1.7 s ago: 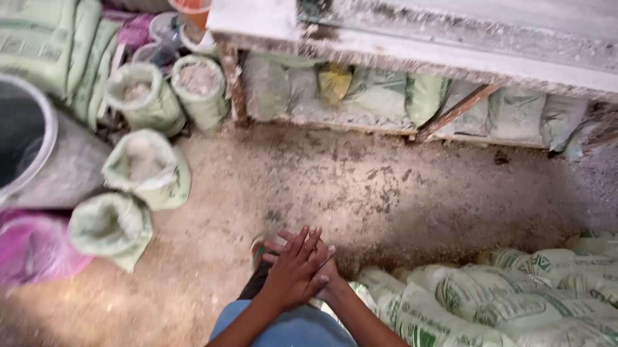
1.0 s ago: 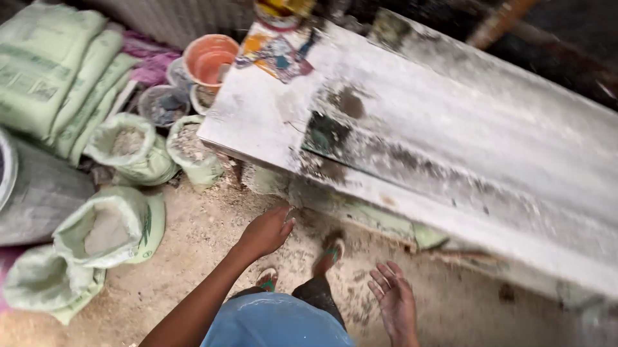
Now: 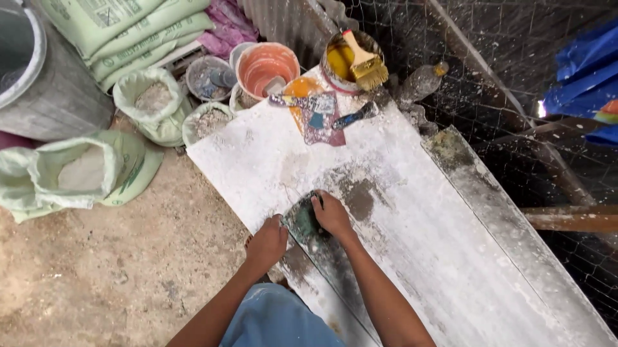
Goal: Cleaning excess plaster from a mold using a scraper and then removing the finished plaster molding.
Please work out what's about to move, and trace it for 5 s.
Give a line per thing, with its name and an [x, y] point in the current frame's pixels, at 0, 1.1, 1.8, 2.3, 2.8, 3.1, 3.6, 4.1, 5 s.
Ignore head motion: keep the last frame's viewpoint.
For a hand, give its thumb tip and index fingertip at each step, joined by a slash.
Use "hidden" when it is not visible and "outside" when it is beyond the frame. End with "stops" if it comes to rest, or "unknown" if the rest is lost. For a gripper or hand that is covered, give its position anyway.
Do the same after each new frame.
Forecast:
long plaster-stained green-gray mold: [348, 284] [357, 296] [371, 299] [386, 316] [368, 305] [342, 286] [338, 285] [361, 298] [366, 300]
left hand: [284, 225]/[278, 216] [280, 220]/[278, 221] [296, 221]/[287, 217] [303, 214]/[304, 224] [292, 216]/[287, 219] [290, 218]/[283, 221] [288, 223]/[288, 213] [284, 224]/[286, 216] [288, 227]/[290, 214]
right hand: [312, 195]/[316, 190] [313, 199]/[314, 210] [319, 192]/[330, 200] [322, 194]/[330, 201] [319, 194]/[324, 196] [316, 195]/[318, 200] [314, 194]/[318, 207] [312, 201]/[315, 214] [316, 198]/[318, 210]

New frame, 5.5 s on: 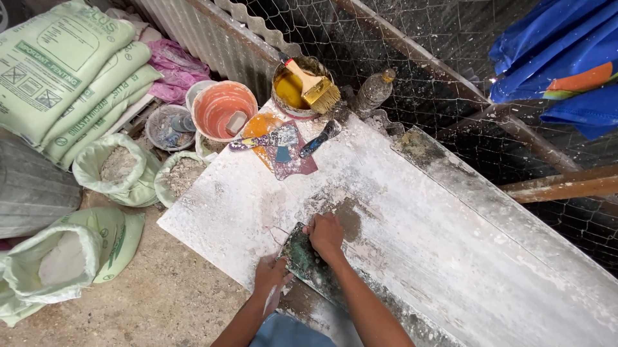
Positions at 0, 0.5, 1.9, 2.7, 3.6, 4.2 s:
long plaster-stained green-gray mold: [386, 308] [393, 316] [390, 324] outside [462, 329] [462, 329]
left hand: [283, 258]/[276, 251] [290, 256]/[280, 254] [270, 264]/[265, 269] [281, 263]/[265, 272] outside outside
right hand: [314, 228]/[311, 232] [305, 225]/[314, 229] [300, 240]/[306, 253] [304, 229]/[314, 241] outside outside

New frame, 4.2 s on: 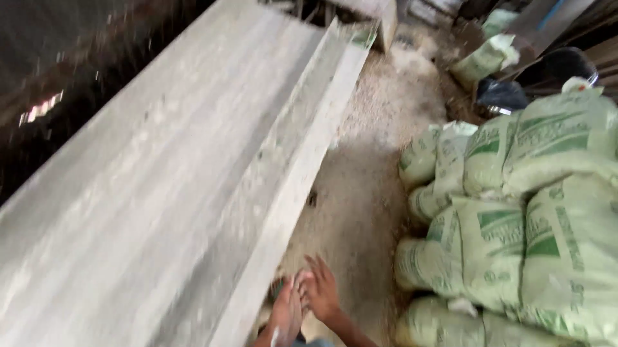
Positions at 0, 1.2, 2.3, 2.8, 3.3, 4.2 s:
long plaster-stained green-gray mold: [256, 188] [256, 188] [322, 64] [325, 66] [323, 55] [321, 72]
left hand: [288, 277]/[307, 270] [364, 103]/[356, 101] [343, 15]/[335, 28] [347, 5]/[337, 21] [339, 14]/[337, 26] [340, 17]/[336, 25]
right hand: [309, 273]/[306, 258] [414, 77]/[401, 82] [348, 44]/[344, 55] [346, 55]/[343, 65] [352, 33]/[349, 41] [350, 41]/[348, 43]

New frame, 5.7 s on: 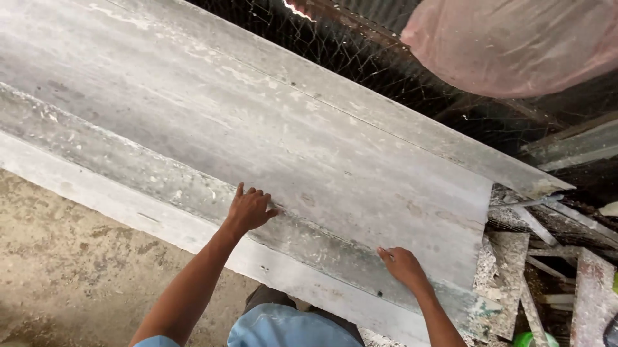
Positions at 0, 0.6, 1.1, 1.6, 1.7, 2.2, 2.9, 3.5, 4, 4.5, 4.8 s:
long plaster-stained green-gray mold: [183, 188] [171, 186] [138, 171] [151, 176] [158, 179] [157, 179] [167, 186] [166, 189] stops
left hand: [280, 212]/[265, 202] [279, 210]/[266, 203] [264, 203]/[257, 192] [163, 155]/[152, 153] [161, 156]/[151, 154] [159, 154]/[148, 153] [164, 158]/[148, 155] [160, 159]/[143, 154] [159, 160]/[138, 154] [158, 162]/[137, 155] [148, 164]/[129, 157]
right hand: [378, 250]/[382, 263] [362, 247]/[366, 247] [299, 224]/[307, 224] [308, 220]/[311, 225] [308, 221]/[310, 226] [305, 220]/[310, 228] [310, 224]/[312, 230] [314, 227]/[313, 234] [315, 230]/[315, 234] [312, 231]/[315, 237] [317, 241]/[318, 247]

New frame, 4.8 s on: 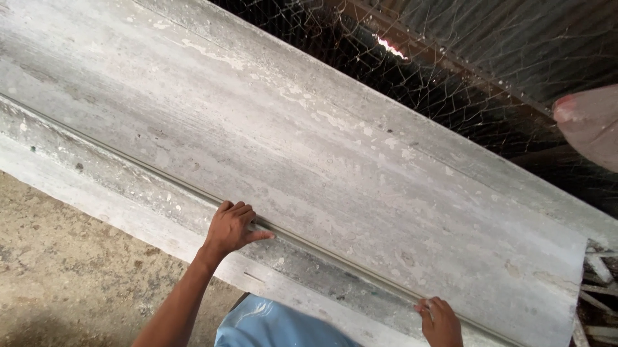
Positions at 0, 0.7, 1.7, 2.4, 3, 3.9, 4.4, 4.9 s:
long plaster-stained green-gray mold: [275, 251] [272, 253] [202, 212] [199, 208] [191, 208] [200, 208] [202, 208] [202, 201]
left hand: [274, 236]/[250, 225] [271, 243]/[248, 229] [76, 109]/[73, 120] [73, 104]/[65, 122] [58, 101]/[56, 123] [74, 103]/[66, 124] [85, 117]/[78, 123] [92, 103]/[83, 120]
right hand: [420, 302]/[417, 306] [362, 294]/[369, 276] [344, 259]/[350, 265] [349, 255]/[355, 260] [353, 261]/[358, 274] [352, 255]/[357, 260] [351, 248]/[358, 256] [353, 238]/[359, 251]

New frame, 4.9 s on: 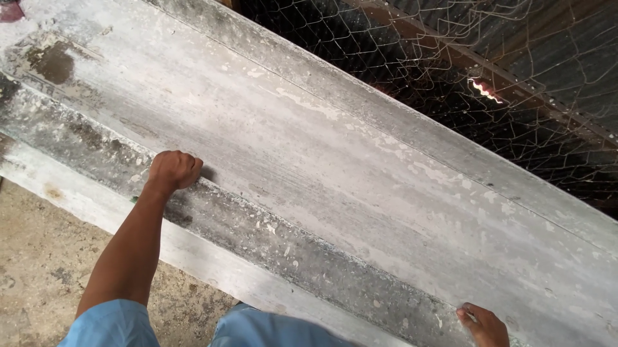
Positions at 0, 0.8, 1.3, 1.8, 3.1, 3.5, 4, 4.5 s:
long plaster-stained green-gray mold: [304, 262] [310, 266] [304, 268] [302, 273] [292, 275] [273, 271] [190, 217] [100, 170]
left hand: [196, 161]/[185, 176] [179, 157]/[182, 168] [187, 166]/[183, 170] [183, 171]/[179, 184] [183, 178]/[179, 190] [191, 182]/[187, 186] [172, 180]/[178, 179] outside
right hand: [457, 303]/[456, 312] [463, 317]/[464, 325] [462, 315]/[462, 331] [451, 314]/[452, 329] [386, 284]/[391, 280] [258, 249]/[275, 240] [182, 193]/[200, 192] [200, 187]/[216, 201]

